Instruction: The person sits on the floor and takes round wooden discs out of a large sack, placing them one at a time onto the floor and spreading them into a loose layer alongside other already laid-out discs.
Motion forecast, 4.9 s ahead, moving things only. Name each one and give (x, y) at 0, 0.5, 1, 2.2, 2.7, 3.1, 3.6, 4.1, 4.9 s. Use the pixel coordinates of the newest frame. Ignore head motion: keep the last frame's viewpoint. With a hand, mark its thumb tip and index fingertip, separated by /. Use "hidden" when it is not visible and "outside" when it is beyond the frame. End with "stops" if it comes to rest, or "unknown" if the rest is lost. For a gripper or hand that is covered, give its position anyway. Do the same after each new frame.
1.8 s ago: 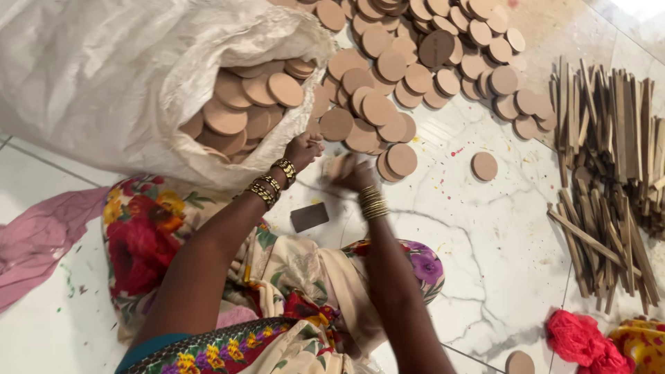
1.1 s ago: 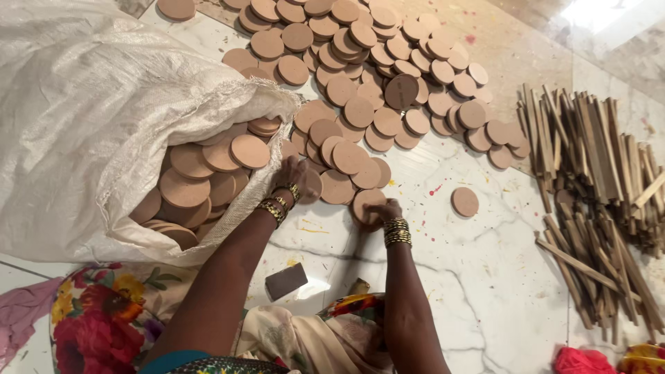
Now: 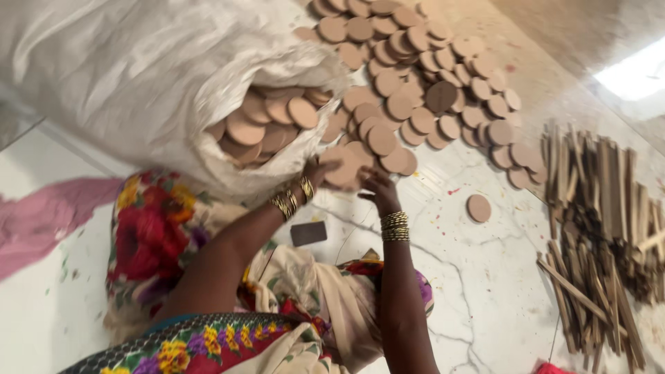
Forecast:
large white woven sack: (182, 83) (165, 79) (198, 95) stops
round wooden disc: hidden (357, 158) (357, 158) (337, 151) hidden hidden hidden hidden hidden
round wooden disc: hidden hidden hidden hidden (311, 161) (316, 169) (364, 178) (355, 167) (370, 167)
left hand: (337, 159)/(333, 157) (200, 32)/(194, 35) (309, 140)/(296, 104) (336, 153)/(319, 135) (254, 132)/(221, 108) (316, 185)/(322, 150) (363, 172)/(355, 136) (356, 145)/(351, 136) (308, 156)/(305, 152)
right hand: (366, 179)/(364, 168) (371, 171)/(372, 165) (357, 180)/(362, 174) (371, 166)/(370, 164) (360, 166)/(357, 165) (347, 171)/(347, 170) (364, 174)/(370, 168) (365, 167)/(365, 160) (376, 164)/(379, 160)

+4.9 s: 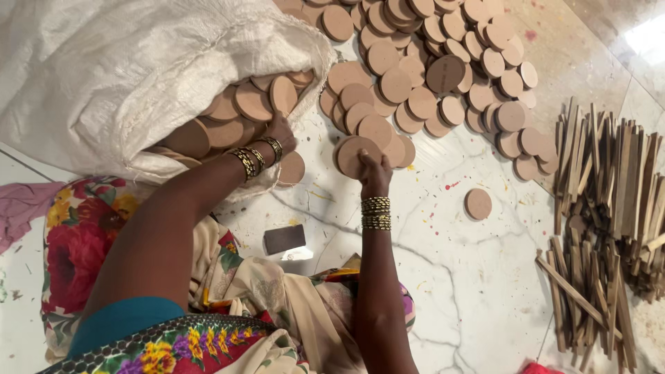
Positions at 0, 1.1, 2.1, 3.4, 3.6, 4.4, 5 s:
large white woven sack: (151, 83) (151, 83) (81, 29) (170, 89) stops
round wooden disc: (290, 167) (327, 148) hidden hidden hidden hidden hidden
round wooden disc: (359, 157) (385, 155) (263, 75) hidden hidden hidden hidden
bunch of wooden discs: (377, 134) (377, 134) (377, 134) (377, 134) (381, 137) (378, 143) (358, 175)
left hand: (289, 143)/(286, 138) (328, 132)/(319, 133) outside (380, 125)/(372, 83) (371, 158)/(356, 118) (378, 101)/(360, 65) (361, 158)/(342, 119)
right hand: (365, 154)/(370, 148) (394, 154)/(391, 147) (277, 96)/(271, 86) (391, 163)/(399, 166) (389, 166)/(405, 167) (387, 164)/(397, 163) (362, 169)/(393, 160)

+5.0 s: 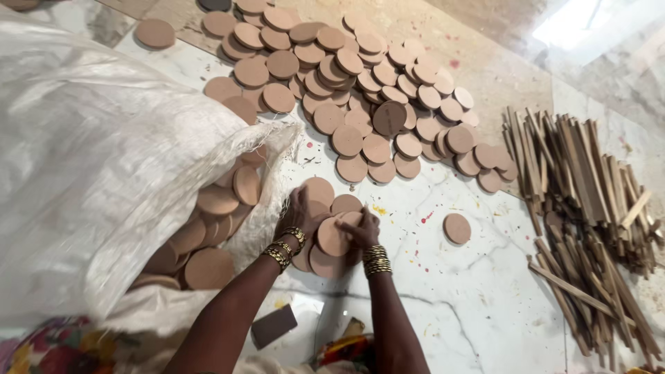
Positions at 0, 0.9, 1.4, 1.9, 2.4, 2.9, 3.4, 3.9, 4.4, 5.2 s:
bunch of wooden discs: (332, 234) (300, 263) (304, 262) (312, 282) (312, 282) (308, 286) (305, 288) (301, 280) (293, 277) (274, 285)
round wooden disc: hidden (281, 240) (282, 246) (284, 250) (174, 233) hidden hidden hidden hidden hidden
round wooden disc: hidden (322, 242) (318, 239) (340, 226) hidden hidden hidden hidden hidden hidden
round wooden disc: hidden hidden hidden (328, 367) (328, 367) (328, 367) (328, 367) (328, 367) (328, 367) (302, 313)
left hand: (332, 215)/(304, 182) (285, 268)/(258, 237) (300, 263)/(270, 236) (285, 242)/(259, 224) (177, 213)/(173, 211) (292, 259)/(289, 248) (290, 313)/(293, 257) (292, 286)/(269, 259) (302, 254)/(282, 248) (283, 260)/(262, 251)
right hand: (336, 224)/(364, 205) (312, 254)/(343, 235) (310, 241)/(317, 240) (349, 223)/(351, 219) (328, 229)/(328, 219) (318, 298)/(331, 247) (306, 295)/(311, 242) (301, 265)/(318, 251) (303, 251)/(300, 242) (311, 271)/(317, 257)

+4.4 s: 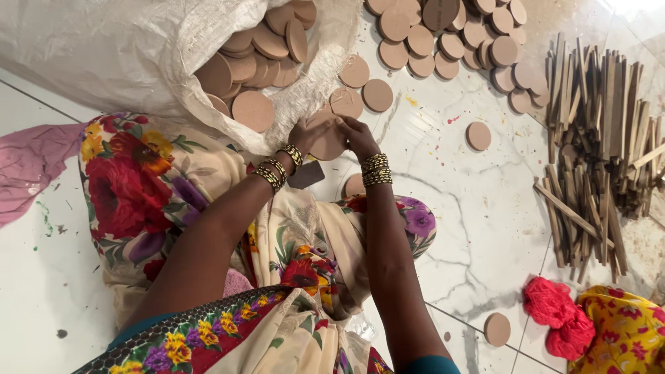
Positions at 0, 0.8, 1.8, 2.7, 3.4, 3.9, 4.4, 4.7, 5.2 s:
large white woven sack: (177, 57) (177, 57) (122, 8) (162, 43) stops
bunch of wooden discs: (326, 138) (307, 145) hidden hidden hidden hidden hidden hidden hidden
round wooden disc: (354, 186) (333, 163) (281, 147) (281, 147) (286, 159) (306, 116) (356, 125) (350, 121) (349, 125)
left hand: (337, 119)/(316, 119) (318, 125)/(297, 119) outside (290, 63)/(275, 66) (275, 182)/(287, 142) (318, 138)/(298, 101) (326, 143)/(319, 111) (324, 146)/(320, 98) (325, 143)/(310, 101)
right hand: (338, 118)/(334, 115) (338, 148)/(345, 138) (361, 109)/(362, 105) (345, 118)/(348, 114) (312, 140)/(319, 124) (320, 124)/(323, 121) (362, 120)/(370, 113) (343, 121)/(363, 107) (345, 114)/(354, 117)

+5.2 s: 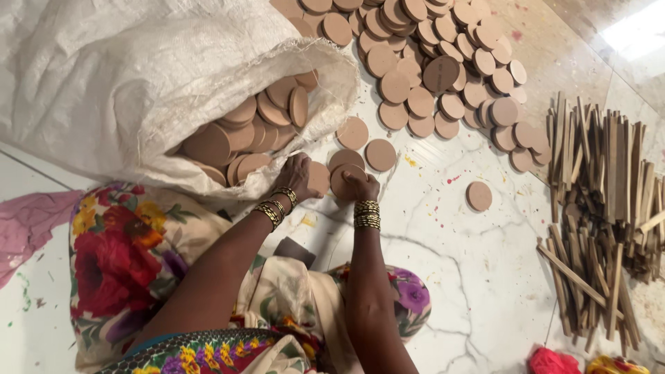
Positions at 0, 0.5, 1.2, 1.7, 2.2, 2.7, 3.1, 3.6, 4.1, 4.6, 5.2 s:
large white woven sack: (166, 93) (166, 93) (147, 75) (155, 70) (153, 71) (172, 94) stops
round wooden disc: (348, 182) (338, 192) (314, 195) (291, 210) (329, 127) hidden hidden hidden hidden hidden hidden
round wooden disc: (315, 179) (320, 198) hidden hidden hidden hidden hidden hidden hidden hidden hidden
round wooden disc: (346, 161) (348, 180) hidden hidden hidden hidden hidden hidden hidden hidden hidden
round wooden disc: (352, 133) (352, 133) (352, 133) (352, 133) (352, 133) (352, 133) (349, 138) (378, 113) (376, 128) (340, 184) hidden
round wooden disc: (379, 155) (379, 155) (379, 155) (379, 155) (379, 155) (379, 155) (374, 155) (424, 113) (403, 135) (365, 204) (348, 214)
round wooden disc: hidden hidden hidden hidden hidden (395, 88) (395, 88) (395, 88) (392, 107) (358, 168) (335, 158)
left hand: (323, 198)/(309, 157) (323, 175)/(315, 161) (243, 25)/(255, 25) (250, 15)/(269, 18) (265, 26)/(285, 29) (353, 138)/(352, 132) (345, 160)/(353, 117) (376, 133)/(388, 87) (377, 146)/(389, 106) (338, 207)/(359, 160) (320, 171)/(321, 162)
right hand: (345, 169)/(354, 170) (343, 181)/(353, 180) (311, 185)/(323, 171) (287, 206)/(301, 184) (345, 129)/(340, 119) (378, 151)/(394, 142) (352, 161)/(388, 137) (409, 117)/(443, 104) (387, 135)/(408, 111) (347, 197)/(372, 164) (344, 214)/(368, 192)

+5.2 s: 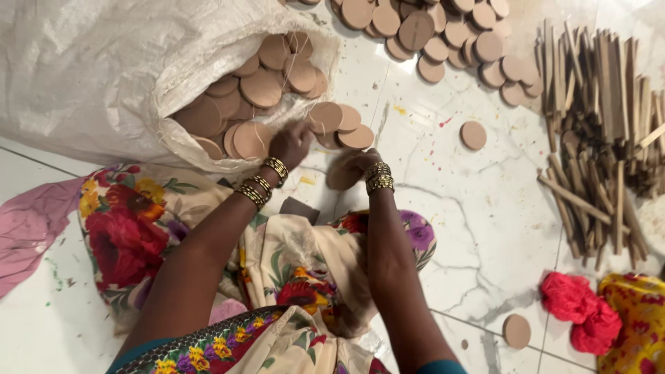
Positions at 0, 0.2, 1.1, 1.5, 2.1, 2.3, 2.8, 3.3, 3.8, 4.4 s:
large white woven sack: (151, 83) (151, 83) (151, 83) (151, 83) (151, 83) (151, 83) (115, 60) (153, 83) stops
round wooden disc: (346, 170) (383, 156) (353, 133) (395, 158) (410, 141) (402, 111) (192, 63) hidden hidden hidden
round wooden disc: (325, 116) (325, 116) (331, 112) (366, 137) hidden hidden hidden hidden hidden hidden
round wooden disc: (347, 118) (347, 118) (347, 118) (347, 118) (347, 118) (347, 118) (347, 118) (347, 118) (347, 118) (356, 129)
round wooden disc: hidden hidden hidden hidden (344, 149) (344, 149) (344, 149) (344, 149) (349, 157) (383, 142)
left hand: (311, 128)/(311, 120) (327, 145)/(319, 142) (333, 110)/(324, 104) (376, 147)/(357, 136) (405, 133)/(369, 108) (401, 106)/(377, 77) (155, 5)/outside (242, 72)/(224, 67) (354, 131)/(355, 117) (361, 141)/(364, 109)
right hand: (343, 173)/(363, 149) (371, 152)/(394, 143) (354, 122)/(358, 124) (400, 149)/(404, 147) (433, 139)/(428, 133) (426, 109)/(422, 104) (215, 63)/(210, 44) (264, 93)/(259, 86) (333, 167)/(347, 128) (364, 147)/(386, 129)

